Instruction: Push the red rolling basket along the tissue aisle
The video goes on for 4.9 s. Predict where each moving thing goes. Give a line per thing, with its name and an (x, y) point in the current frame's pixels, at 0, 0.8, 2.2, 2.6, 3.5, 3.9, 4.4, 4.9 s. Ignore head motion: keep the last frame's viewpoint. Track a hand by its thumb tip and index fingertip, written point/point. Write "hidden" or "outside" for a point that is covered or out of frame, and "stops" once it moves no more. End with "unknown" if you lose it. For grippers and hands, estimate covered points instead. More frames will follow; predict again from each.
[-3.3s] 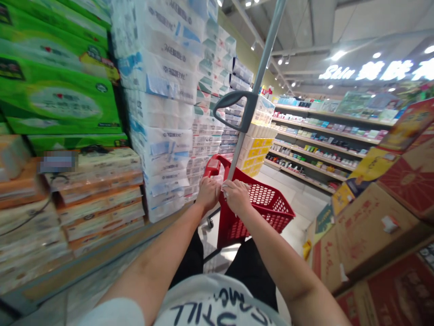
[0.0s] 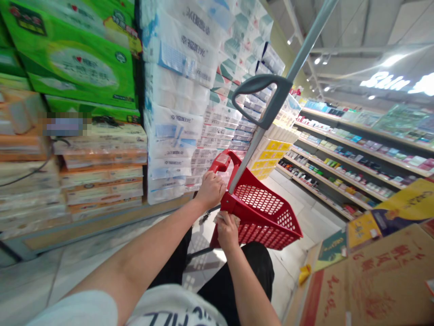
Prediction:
red shopping cart with gray pole: (251, 206) (251, 206) (249, 207) (249, 207) (244, 206) (243, 208) stops
crumpled grayish cleaning cloth: (220, 217) (229, 210) (257, 215) (262, 219) (245, 214) (230, 213) (229, 212) (224, 210)
left hand: (226, 185)/(224, 192) (224, 188)/(222, 194) (222, 185)/(219, 192) (221, 184)/(218, 190) (215, 176)/(211, 184) (211, 175)/(207, 183) stops
right hand: (219, 218)/(215, 218) (239, 201)/(238, 194) (257, 216)/(255, 210) (263, 217)/(259, 214) (246, 216)/(244, 207) (232, 215)/(227, 206) (232, 216)/(226, 207) (229, 215)/(224, 205)

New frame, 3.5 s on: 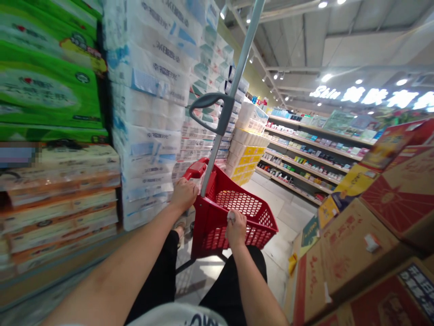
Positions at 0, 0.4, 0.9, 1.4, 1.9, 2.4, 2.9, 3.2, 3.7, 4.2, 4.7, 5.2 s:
crumpled grayish cleaning cloth: (231, 217) (217, 219) (216, 218) (211, 218) (210, 222) (230, 232) (231, 231) (228, 233) (226, 233) (229, 234) (211, 230) (218, 218)
right hand: (232, 219)/(229, 211) (219, 221)/(213, 213) (219, 221)/(213, 214) (216, 221)/(210, 213) (214, 224)/(207, 217) (214, 234)/(209, 234) (215, 234)/(210, 234) (214, 235)/(208, 234) (211, 240)/(206, 239) (216, 238)/(210, 237) (214, 227)/(208, 221) (222, 216)/(220, 208)

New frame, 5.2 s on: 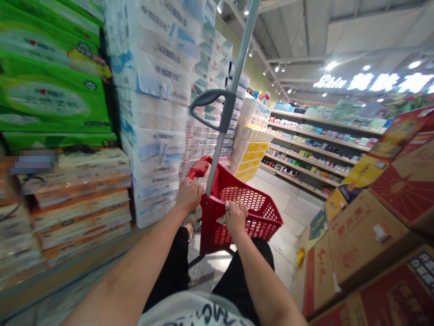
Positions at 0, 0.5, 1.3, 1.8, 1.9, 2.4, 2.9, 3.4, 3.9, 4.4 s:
crumpled grayish cleaning cloth: (225, 213) (221, 212) (216, 211) (220, 212) (227, 214) (230, 219) (245, 222) (242, 218) (245, 220) (240, 218)
left hand: (203, 187)/(200, 193) (200, 187)/(197, 194) (197, 185)/(194, 193) (198, 186)/(195, 193) (198, 186)/(195, 193) (217, 213)/(225, 206) (222, 210)/(222, 207) (217, 204)/(221, 203) (220, 201)/(223, 200) (223, 202)/(225, 198)
right hand: (229, 211)/(227, 203) (225, 211)/(223, 203) (221, 205)/(218, 205) (225, 206)/(222, 207) (231, 208)/(228, 211) (236, 212)/(233, 212) (250, 217)/(246, 216) (247, 216)/(244, 210) (252, 221)/(251, 210) (245, 215)/(243, 209)

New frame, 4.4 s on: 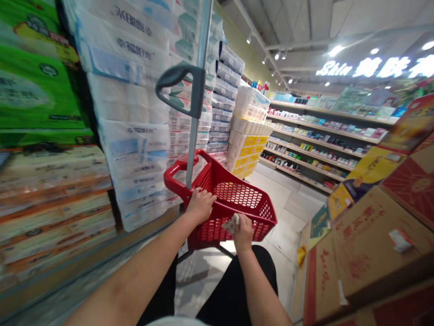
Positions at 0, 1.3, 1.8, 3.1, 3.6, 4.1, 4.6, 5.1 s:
crumpled grayish cleaning cloth: (232, 224) (229, 226) (232, 232) (222, 233) (215, 235) (208, 240) (220, 234) (229, 233)
right hand: (238, 220)/(236, 213) (235, 224)/(236, 219) (239, 227)/(239, 224) (228, 226)/(226, 223) (221, 227)/(218, 222) (215, 234)/(209, 226) (228, 230)/(223, 225) (236, 226)/(233, 224)

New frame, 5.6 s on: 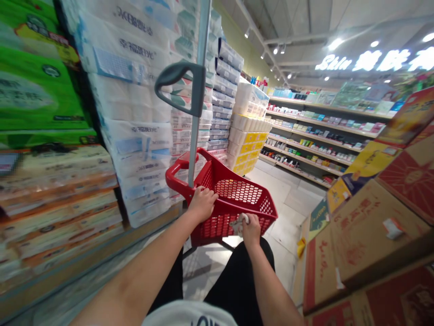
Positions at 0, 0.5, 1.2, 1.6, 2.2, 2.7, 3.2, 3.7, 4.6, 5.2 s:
red shopping cart with gray pole: (224, 200) (224, 201) (224, 201) (225, 198) (226, 196) (231, 194) (228, 187) (223, 186) (221, 188) (222, 191)
crumpled grayish cleaning cloth: (239, 224) (247, 222) (252, 226) (250, 226) (259, 214) (257, 215) (247, 210) (237, 216) (242, 222) (233, 221)
left hand: (214, 204)/(217, 199) (214, 204)/(216, 199) (213, 203)/(217, 199) (214, 203)/(217, 198) (215, 199)/(218, 194) (211, 190)/(218, 183) (231, 194)/(230, 193) (228, 193)/(226, 193) (226, 198)/(226, 195) (228, 200)/(229, 197)
right hand: (245, 219)/(243, 217) (252, 215)/(251, 212) (257, 219)/(257, 218) (257, 221)/(256, 220) (257, 212)/(258, 206) (259, 214)/(257, 207) (253, 214)/(250, 202) (239, 221)/(233, 214) (243, 224)/(239, 219) (237, 223)/(233, 219)

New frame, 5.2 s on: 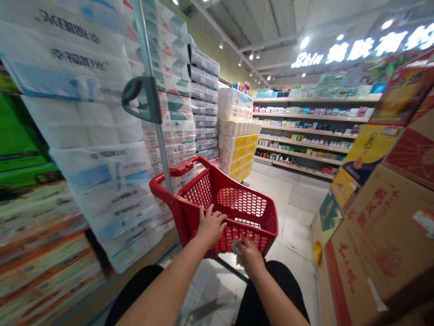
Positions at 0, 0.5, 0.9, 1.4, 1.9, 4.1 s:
red shopping cart with gray pole: (217, 211) (219, 212) (219, 213) (223, 217) (224, 219) hidden
crumpled grayish cleaning cloth: (236, 245) (234, 244) (230, 247) (230, 249) (227, 254) (211, 237)
left hand: (226, 222)/(227, 217) (227, 224)/(230, 219) (218, 215)/(214, 217) (224, 221)/(219, 224) (226, 224)/(220, 227) (208, 240)/(211, 235)
right hand: (241, 247)/(236, 243) (237, 245)/(234, 241) (234, 246)/(230, 242) (232, 249)/(228, 244) (230, 251)/(226, 244) unknown

